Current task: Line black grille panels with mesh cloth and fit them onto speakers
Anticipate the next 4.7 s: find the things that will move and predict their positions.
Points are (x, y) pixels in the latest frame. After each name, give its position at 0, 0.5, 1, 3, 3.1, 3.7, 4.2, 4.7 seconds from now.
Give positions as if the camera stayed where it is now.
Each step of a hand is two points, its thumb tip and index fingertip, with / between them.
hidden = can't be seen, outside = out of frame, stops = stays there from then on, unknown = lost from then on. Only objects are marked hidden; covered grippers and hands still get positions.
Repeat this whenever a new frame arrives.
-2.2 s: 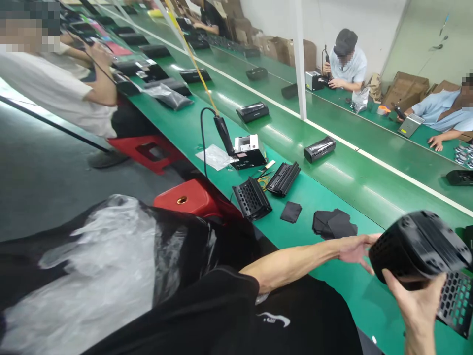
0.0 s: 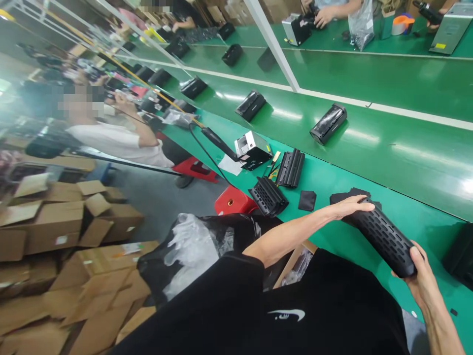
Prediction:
black speaker: (381, 237) (406, 188) outside stops
black grille panel: (386, 238) (410, 187) outside stops
black grille panel: hidden hidden hidden (446, 290) (426, 295) (405, 277) (416, 279) (431, 297)
black mesh cloth: hidden hidden hidden outside (441, 304) (405, 277) (416, 279) (431, 297)
right hand: (408, 246)/(408, 240) (428, 205)/(417, 204) unknown

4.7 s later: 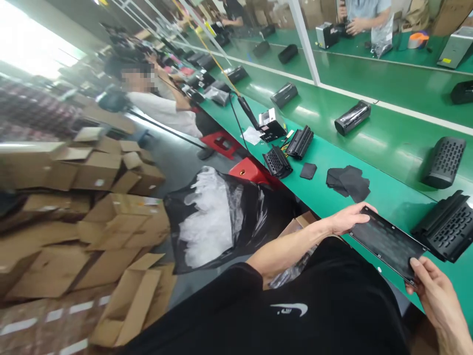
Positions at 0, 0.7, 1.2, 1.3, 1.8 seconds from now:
black grille panel: (386, 244) (372, 231) (374, 226) stops
black mesh cloth: (386, 244) (372, 231) (374, 226) stops
left hand: (373, 221)/(374, 214) (360, 209)/(368, 203) (357, 209)/(367, 199) stops
right hand: (409, 260)/(412, 270) (392, 255)/(397, 254) (391, 245)/(396, 252) (393, 245)/(397, 251) (393, 242)/(397, 251)

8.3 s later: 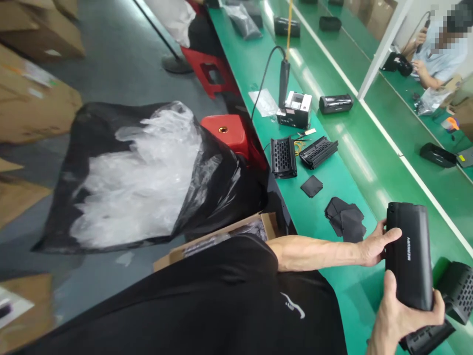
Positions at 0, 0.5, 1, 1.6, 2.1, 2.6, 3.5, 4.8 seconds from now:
black grille panel: hidden hidden hidden hidden (350, 269) (381, 260) (427, 246) (427, 246)
black speaker: (409, 256) (408, 276) (395, 270) (368, 280) (347, 267) (378, 258) (423, 245) (423, 245)
black grille panel: hidden hidden hidden hidden hidden hidden (396, 277) (344, 258)
left hand: (397, 229)/(397, 223) (400, 257)/(423, 222) (378, 254)/(387, 230) (354, 264)/(369, 232) (359, 238)/(352, 230) (377, 223)/(369, 219) (369, 264)/(369, 252) (345, 246)/(343, 246)

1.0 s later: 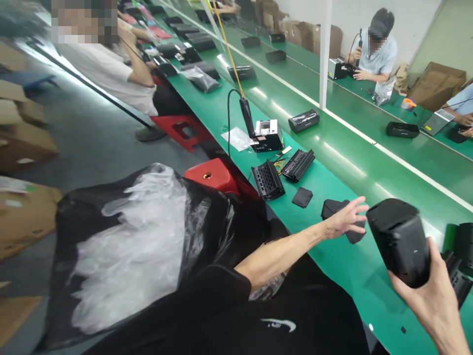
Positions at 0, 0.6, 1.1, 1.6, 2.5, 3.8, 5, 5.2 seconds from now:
black grille panel: hidden hidden (363, 259) (389, 240) (429, 211) stops
black speaker: (400, 242) (379, 260) (360, 259) (386, 240) (426, 212) stops
black grille panel: hidden hidden hidden hidden (402, 247) (355, 250) (366, 251) (364, 251)
black mesh cloth: hidden hidden hidden hidden hidden (374, 227) (370, 247) (370, 255)
left hand: (369, 230)/(377, 208) (354, 248)/(362, 215) (358, 225)/(352, 221) (370, 205)/(365, 205) (371, 244)/(372, 235) (353, 239)/(351, 239) (361, 230)/(369, 241) (368, 244)/(363, 238)
right hand: (386, 262)/(421, 233) (391, 285)/(411, 265) (382, 271)/(385, 263) unknown

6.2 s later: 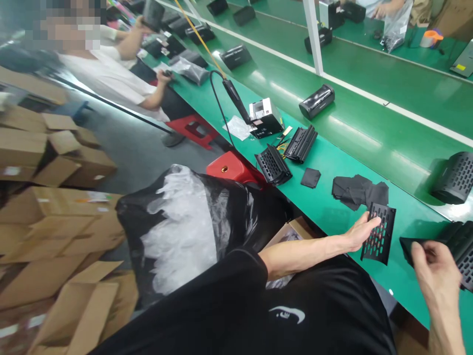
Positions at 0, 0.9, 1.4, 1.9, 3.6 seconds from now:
black grille panel: (378, 233) (383, 252) (386, 255) (389, 258) (393, 257)
black mesh cloth: (414, 249) (383, 252) (386, 255) (389, 258) (393, 257)
left hand: (381, 219)/(380, 220) (374, 231)/(372, 220) (370, 231)/(373, 219) unknown
right hand: (409, 239)/(415, 246) (399, 265)/(398, 261) (407, 271)/(414, 275) (414, 273)/(417, 277) (419, 274)/(421, 276)

